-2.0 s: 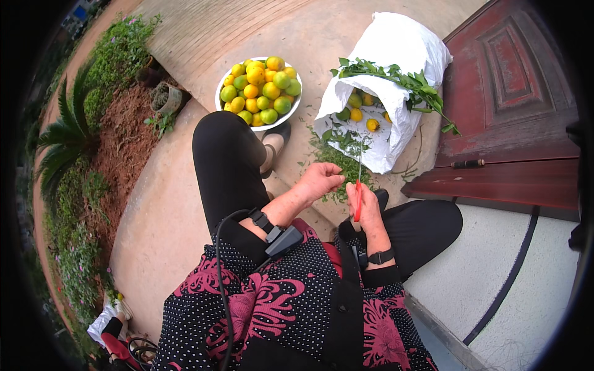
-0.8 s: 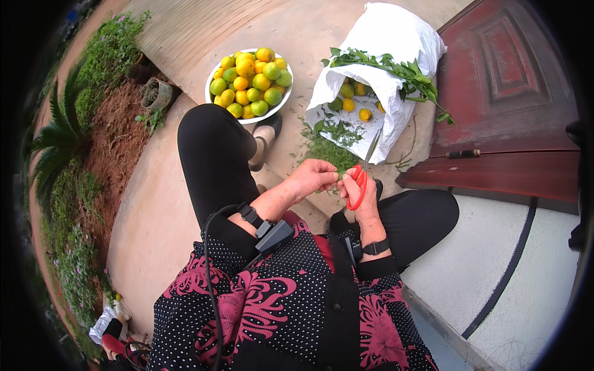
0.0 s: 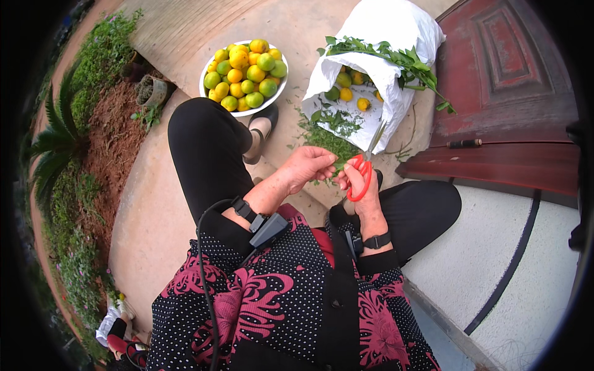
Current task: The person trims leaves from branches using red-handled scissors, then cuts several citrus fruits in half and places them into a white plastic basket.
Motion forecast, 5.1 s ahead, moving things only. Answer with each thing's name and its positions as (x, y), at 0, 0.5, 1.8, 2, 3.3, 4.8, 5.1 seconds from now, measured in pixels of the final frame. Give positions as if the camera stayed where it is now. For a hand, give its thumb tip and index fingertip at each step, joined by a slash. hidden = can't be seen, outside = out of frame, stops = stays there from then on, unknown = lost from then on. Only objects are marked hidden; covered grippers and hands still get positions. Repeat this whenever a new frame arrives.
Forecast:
red-handled scissors: (366, 161) (361, 161) (339, 173) (336, 174) (347, 170) (342, 176) (340, 176)
small green twig: (339, 163) (335, 159) (331, 150) (331, 149) (337, 158) (333, 149) (330, 150)
left hand: (334, 159)/(336, 161) (333, 155)/(332, 160) (329, 147)/(329, 154) (329, 147)/(330, 152) (334, 159)/(331, 165) (328, 149)/(329, 150) (327, 148)/(330, 149)
right hand: (348, 164)/(344, 167) (345, 161)/(341, 171) (328, 175)/(332, 185) (326, 178)/(334, 186) (336, 172)/(337, 182) (333, 179)/(334, 190) (335, 177)/(336, 195)

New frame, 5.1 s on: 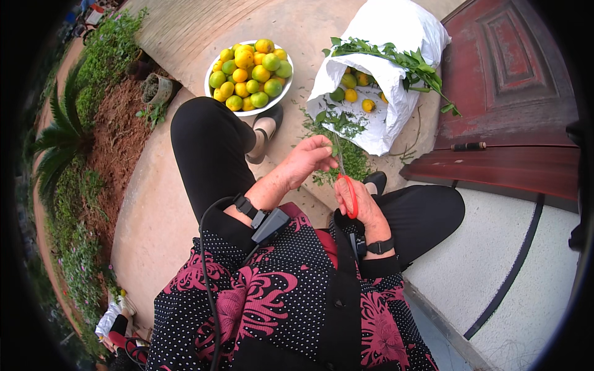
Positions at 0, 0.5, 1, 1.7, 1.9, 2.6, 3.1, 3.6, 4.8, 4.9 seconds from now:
left hand: (330, 149)/(334, 150) (328, 146)/(332, 147) (328, 146)/(332, 147) (329, 147)/(331, 147) (328, 148)/(330, 148) (322, 142)/(326, 140) (324, 147)/(327, 144) (323, 142)/(326, 141) (329, 149)/(332, 148) (329, 150)/(332, 148)
right hand: (338, 178)/(339, 195) (334, 183)/(336, 188) (332, 186)/(344, 188) (332, 189)/(345, 187) (332, 188)/(345, 189) (328, 188)/(344, 185) (329, 187)/(347, 187) (328, 188)/(347, 182) (331, 185)/(345, 191) (331, 185)/(344, 192)

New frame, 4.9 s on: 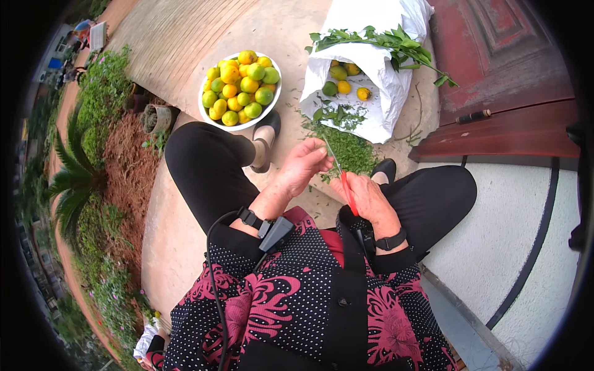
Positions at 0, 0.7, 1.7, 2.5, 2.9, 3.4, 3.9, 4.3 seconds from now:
red-handled scissors: (343, 175) (340, 176) (346, 172) (346, 175) (350, 177) (361, 187) (365, 195) (363, 190)
small green twig: (329, 149) (327, 149) (336, 153) (340, 156) (342, 160) (356, 164) (362, 168) (358, 165)
left hand: (324, 148)/(327, 146) (322, 146)/(325, 146) (330, 150)/(332, 154) (335, 152)/(338, 158) (340, 158)/(341, 165) (353, 162)/(353, 170) (362, 166)/(359, 174) (357, 162)/(356, 170)
right hand: (331, 183)/(348, 188) (329, 183)/(340, 188) (335, 174)/(341, 185) (333, 180)/(345, 185) (340, 177)/(347, 193) (348, 187)/(353, 200) (354, 195)/(362, 208) (354, 189)/(358, 208)

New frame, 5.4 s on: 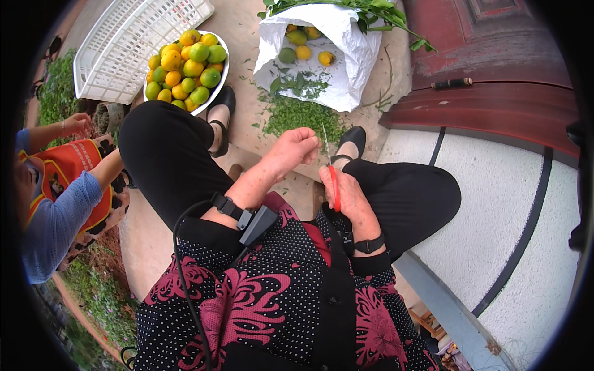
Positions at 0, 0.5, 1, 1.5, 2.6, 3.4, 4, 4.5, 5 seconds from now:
red-handled scissors: (331, 168) (330, 165) (325, 167) (327, 161) (343, 151) (336, 151) (336, 151) (334, 151) (358, 131)
yellow citrus fruit: (303, 53) (303, 53) (303, 53) (303, 53) (303, 53) (303, 53) hidden hidden (317, 64)
green citrus fruit: (287, 56) (287, 56) (287, 56) (287, 56) (287, 56) (287, 56) hidden hidden (322, 76)
left hand: (318, 139)/(318, 147) (316, 136)/(321, 145) (314, 141)/(313, 151) (312, 135)/(317, 143) (278, 95)/(272, 88) (282, 93)/(276, 88) (310, 52)/(302, 45) (312, 66)/(304, 58) (318, 57)/(331, 66)
right hand: (320, 169)/(327, 186) (319, 167)/(326, 182) (313, 172)/(326, 180) (314, 164)/(327, 174) (332, 153)/(330, 159) (322, 157)/(328, 157) (321, 157)/(327, 156) (320, 157)/(327, 155) (348, 128)/(336, 134)

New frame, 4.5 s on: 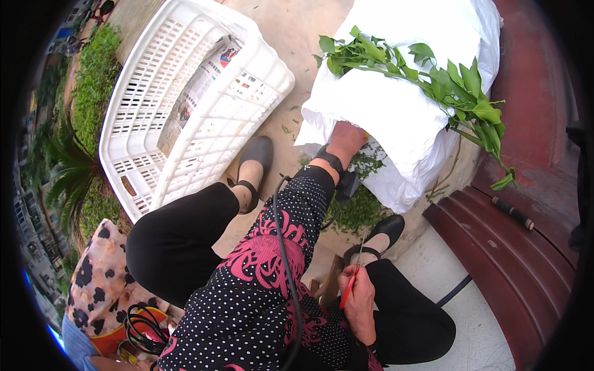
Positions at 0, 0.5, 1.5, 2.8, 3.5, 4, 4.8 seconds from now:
red-handled scissors: (355, 272) (382, 280) (362, 329) (344, 293) (342, 299) (339, 296) (337, 292)
yellow citrus fruit: hidden (368, 185) (209, 353) (262, 321) (270, 319) (265, 316) (267, 306)
green citrus fruit: hidden (368, 209) outside (293, 321) (300, 320) (295, 317) (296, 304)
left hand: (371, 131)/(364, 115) (374, 175)/(387, 179) (196, 332)/(257, 330) (296, 326)/(314, 279) (305, 320)/(329, 288) (300, 317)/(324, 288) (299, 305)/(321, 278)
right hand: (338, 277)/(349, 271) (372, 277)/(361, 270) (358, 346)/(329, 299) (320, 306)/(334, 289) (325, 309)/(332, 299) (320, 309)/(330, 295) (322, 299)/(332, 303)

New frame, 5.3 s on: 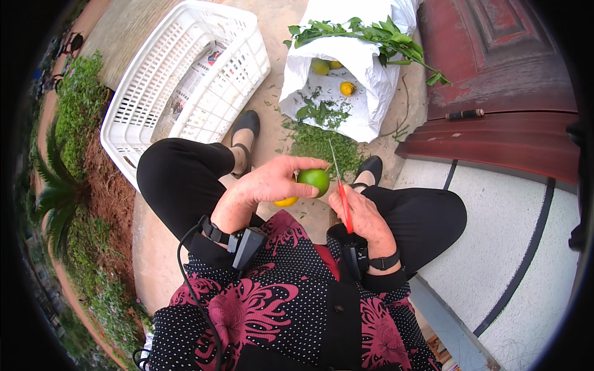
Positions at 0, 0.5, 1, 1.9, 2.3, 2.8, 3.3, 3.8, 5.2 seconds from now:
yellow citrus fruit: (286, 198) (285, 198) (285, 198) (286, 195) (287, 194) (288, 196) (289, 195) (289, 192) (284, 155)
green citrus fruit: (313, 182) (311, 180) (312, 179) (310, 177) (311, 174) (314, 176) (314, 175) (313, 173) (300, 126)
left hand: (315, 192)/(327, 166) (314, 192)/(326, 168) (315, 191)/(324, 164) (313, 188)/(318, 163) (315, 186)/(315, 159) (314, 189)/(321, 161) (315, 186)/(320, 159) (316, 184)/(317, 158) (277, 120)/(309, 125)
right hand: (329, 198)/(336, 194) (330, 193)/(339, 202) (329, 200)/(337, 202) (327, 193)/(338, 207) (324, 202)/(342, 199) (326, 200)/(336, 202) (327, 195)/(335, 205) (324, 202)/(346, 198) (337, 187)/(343, 198)

